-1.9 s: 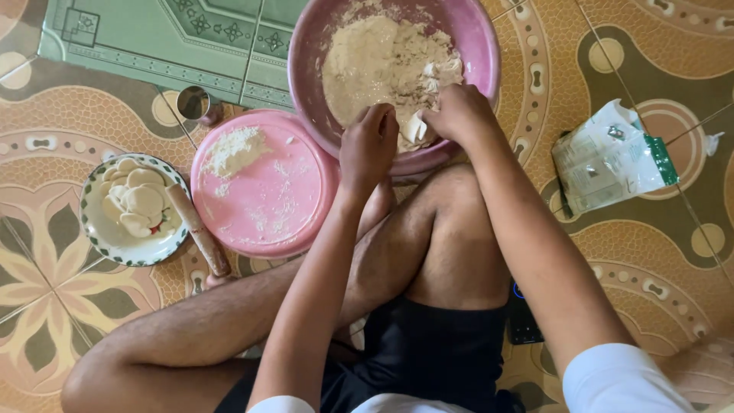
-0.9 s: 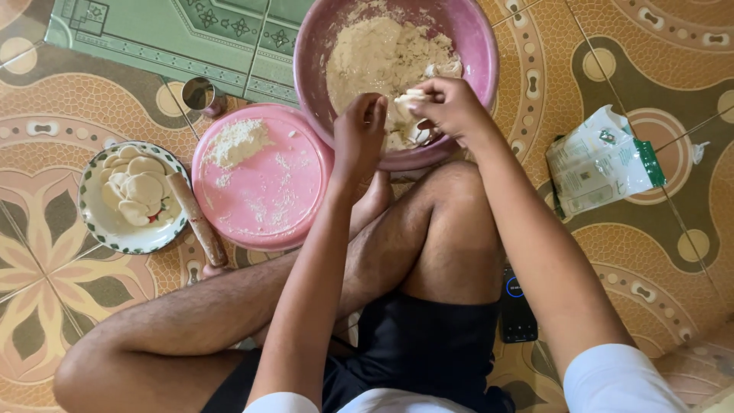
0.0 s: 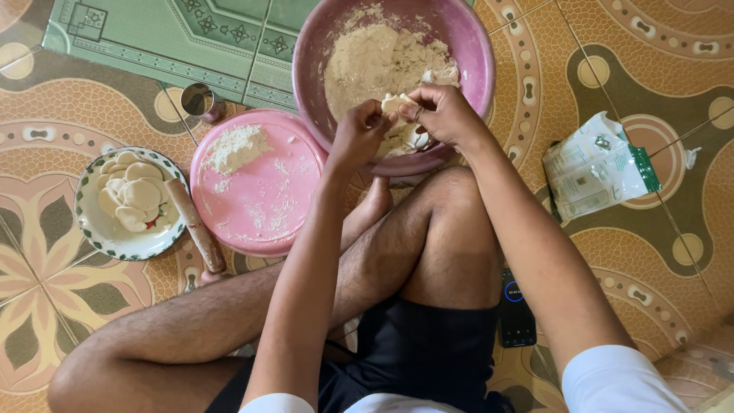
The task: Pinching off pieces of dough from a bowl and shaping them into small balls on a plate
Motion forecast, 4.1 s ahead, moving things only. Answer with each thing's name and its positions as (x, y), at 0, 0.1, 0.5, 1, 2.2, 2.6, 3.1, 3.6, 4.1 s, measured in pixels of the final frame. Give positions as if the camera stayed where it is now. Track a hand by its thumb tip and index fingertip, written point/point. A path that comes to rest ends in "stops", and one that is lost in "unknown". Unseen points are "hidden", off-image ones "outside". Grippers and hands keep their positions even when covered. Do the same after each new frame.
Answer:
small lump of white dough: (396, 104) (397, 103) (400, 106) (397, 102) (398, 99) (382, 93) (385, 97) (384, 98) (378, 97)
left hand: (392, 119)/(388, 124) (394, 118)/(387, 124) (397, 122)/(393, 125) (394, 114)/(390, 123) (396, 114)/(392, 110) (382, 104)/(378, 106) (386, 111)/(381, 111) stops
right hand: (400, 101)/(403, 102) (400, 104)/(405, 97) (406, 101)/(408, 103) (407, 108)/(412, 106) (405, 101)/(411, 104) (430, 126)/(412, 112) (421, 156)/(426, 142) (420, 112)/(411, 134) (419, 127)/(419, 119)

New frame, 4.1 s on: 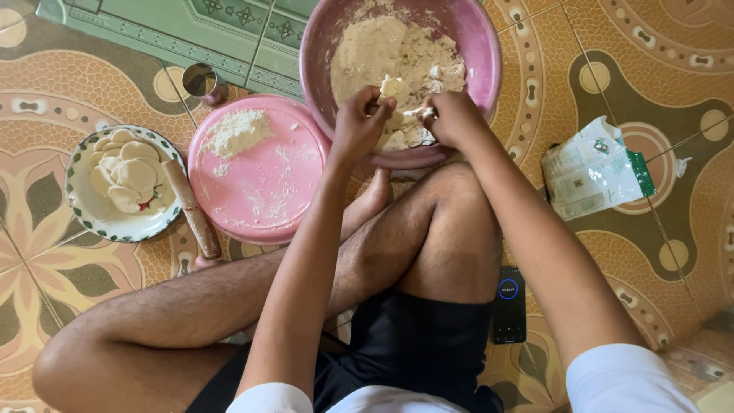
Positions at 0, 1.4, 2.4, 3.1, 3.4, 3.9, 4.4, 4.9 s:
small lump of white dough: (393, 88) (407, 99) (390, 90) (403, 107) (404, 112) (407, 110) stops
left hand: (394, 104)/(389, 103) (407, 112)/(410, 103) (394, 100)/(392, 98) (411, 130)/(406, 110) (411, 134)/(399, 123) (409, 133)/(397, 127) (412, 127)/(397, 123) (412, 128)/(398, 127)
right hand: (428, 123)/(428, 115) (408, 117)/(421, 102) (422, 101)/(425, 126) (413, 111)/(421, 114) (410, 118)/(417, 119) (408, 116)/(416, 114) (414, 103)/(423, 105) (409, 108)/(419, 109)

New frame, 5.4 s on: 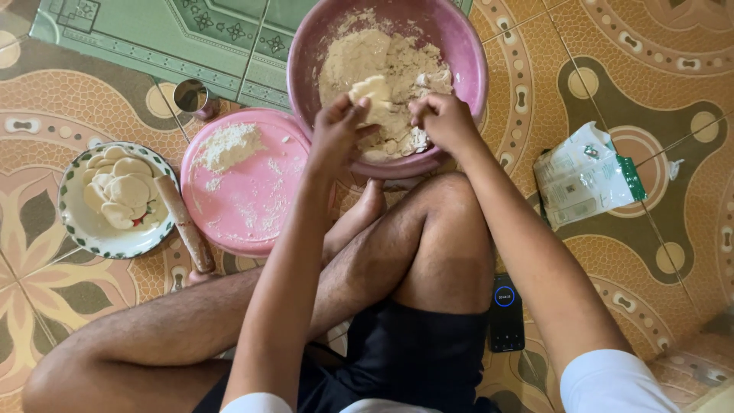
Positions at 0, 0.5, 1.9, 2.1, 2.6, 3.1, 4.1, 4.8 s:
small lump of white dough: (370, 92) (342, 87) (345, 90) (345, 92) (342, 92) (345, 95) (366, 104) (366, 106)
left hand: (366, 99)/(366, 98) (343, 94)/(339, 89) (352, 101)/(347, 91) (351, 99)/(349, 91) (347, 99)/(347, 91) (350, 102)/(351, 97) (379, 115)/(371, 107) (371, 116)/(368, 106)
right hand: (410, 106)/(410, 112) (397, 126)/(399, 126) (389, 114)/(387, 110) (394, 101)/(398, 97) (382, 118)/(380, 110) (396, 95)/(391, 108) (380, 111)/(375, 100) (385, 105)/(391, 77)

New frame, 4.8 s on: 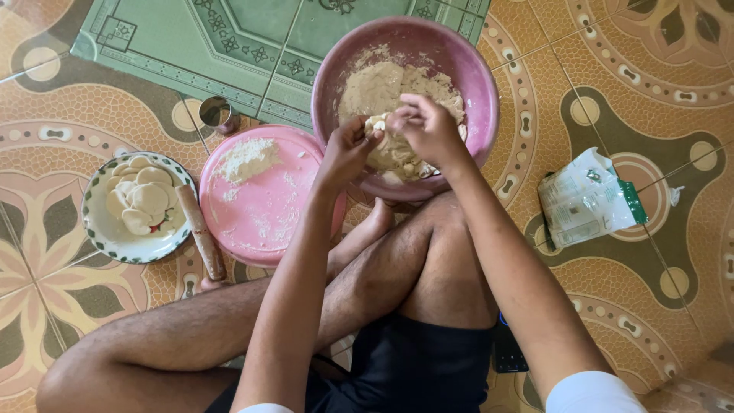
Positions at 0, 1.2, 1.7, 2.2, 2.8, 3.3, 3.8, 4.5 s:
small lump of white dough: (376, 124) (370, 133) (411, 136) (392, 148) (368, 162) (318, 229) (305, 234) (306, 235)
left hand: (381, 134)/(378, 124) (377, 133)/(380, 128) (427, 142)/(413, 112) (418, 154)/(382, 100) (353, 173)/(334, 148) (263, 222)/(263, 207) (257, 240)/(252, 227) (263, 243)/(262, 234)
right hand: (395, 124)/(401, 97) (384, 144)/(386, 137) (425, 83)/(400, 96) (438, 85)/(428, 128) (379, 137)/(363, 142) (299, 189)/(294, 200) (319, 179)/(289, 217) (296, 196)/(295, 211)

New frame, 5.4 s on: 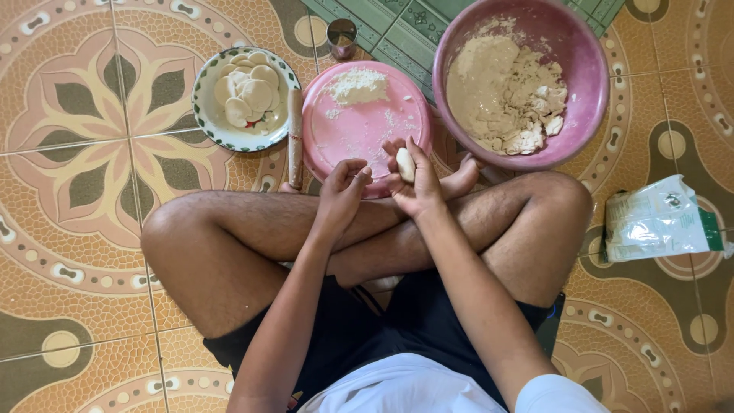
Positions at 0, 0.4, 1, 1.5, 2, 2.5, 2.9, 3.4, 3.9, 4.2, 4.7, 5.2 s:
small lump of white dough: (405, 165) (410, 176) (396, 167) (409, 180) (415, 177) (401, 170) (398, 168) (395, 166) (406, 175) (404, 171) (400, 163) (412, 176)
right hand: (411, 138)/(402, 143) (438, 133)/(409, 160) (419, 139)/(401, 145) (433, 134)/(406, 165) (447, 136)/(417, 166) (412, 139)/(397, 149) (437, 133)/(418, 171) (422, 138)/(400, 147) (421, 136)/(405, 156) (430, 131)/(416, 171) (407, 143)/(402, 142) (435, 132)/(413, 158)

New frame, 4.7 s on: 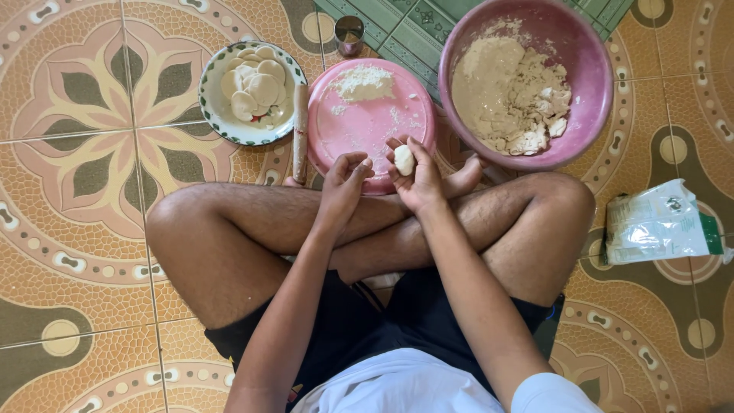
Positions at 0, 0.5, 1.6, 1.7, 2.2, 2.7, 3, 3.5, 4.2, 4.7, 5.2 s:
small lump of white dough: (404, 159) (415, 172) (405, 155) (407, 163) (407, 158) (407, 154) (404, 160) stops
right hand: (411, 138)/(406, 138) (439, 128)/(417, 154) (412, 135)/(409, 135) (414, 134)/(402, 140) (438, 130)/(422, 166) (425, 139)/(414, 140) (429, 129)/(401, 144) (438, 128)/(420, 165) (410, 133)/(400, 135) (440, 128)/(420, 168) (427, 130)/(407, 142)

